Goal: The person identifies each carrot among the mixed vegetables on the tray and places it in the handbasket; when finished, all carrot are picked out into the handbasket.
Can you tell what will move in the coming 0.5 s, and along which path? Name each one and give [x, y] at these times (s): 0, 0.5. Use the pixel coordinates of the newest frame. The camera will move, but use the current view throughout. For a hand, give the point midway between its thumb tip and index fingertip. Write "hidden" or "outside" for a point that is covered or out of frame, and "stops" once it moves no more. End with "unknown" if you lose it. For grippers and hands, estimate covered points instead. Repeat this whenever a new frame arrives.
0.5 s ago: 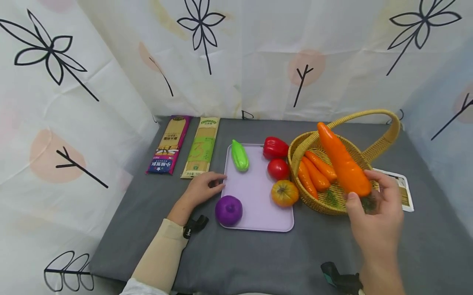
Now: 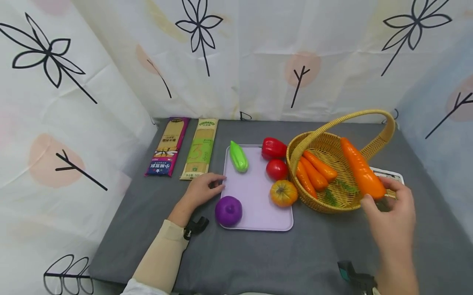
large orange carrot: [364, 170] [344, 162]
right hand: [373, 187] [357, 170]

